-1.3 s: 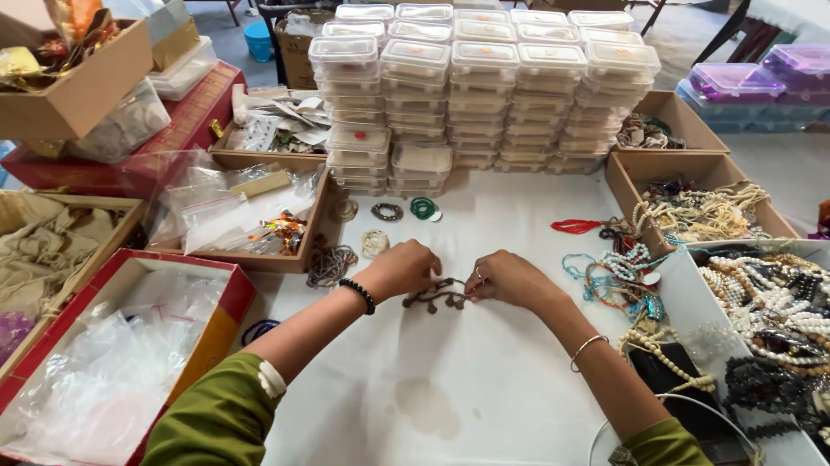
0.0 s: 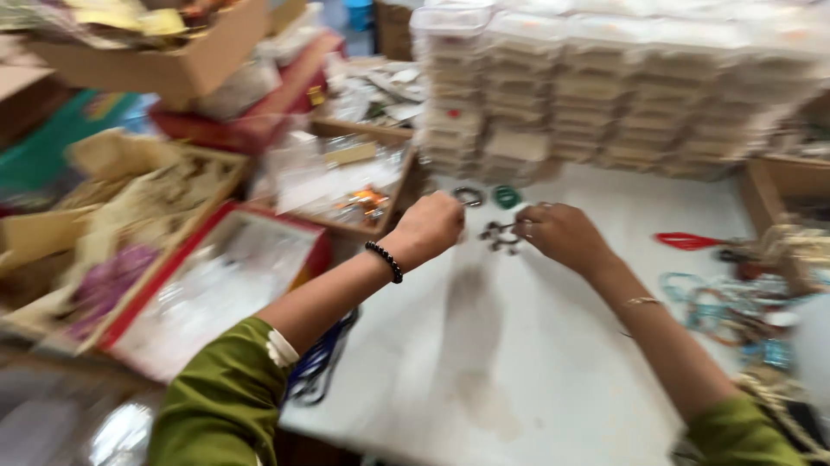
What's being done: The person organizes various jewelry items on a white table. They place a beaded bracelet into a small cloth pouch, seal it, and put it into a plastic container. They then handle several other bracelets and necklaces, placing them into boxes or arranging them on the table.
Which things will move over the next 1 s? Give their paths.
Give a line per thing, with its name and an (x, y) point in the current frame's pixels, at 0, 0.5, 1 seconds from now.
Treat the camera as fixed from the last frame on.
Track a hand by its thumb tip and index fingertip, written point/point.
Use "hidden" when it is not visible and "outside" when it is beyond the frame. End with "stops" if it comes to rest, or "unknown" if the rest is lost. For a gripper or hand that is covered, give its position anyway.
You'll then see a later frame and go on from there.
brown beaded charm bracelet: (499, 237) (516, 251) (516, 251)
blue and black multi-strand bead necklace: (318, 362) outside (433, 378)
left hand: (455, 220)/(453, 223) (423, 273)/(404, 268) (365, 400)/(380, 357)
right hand: (516, 234)/(512, 234) (381, 353)/(364, 349) (567, 308)/(564, 301)

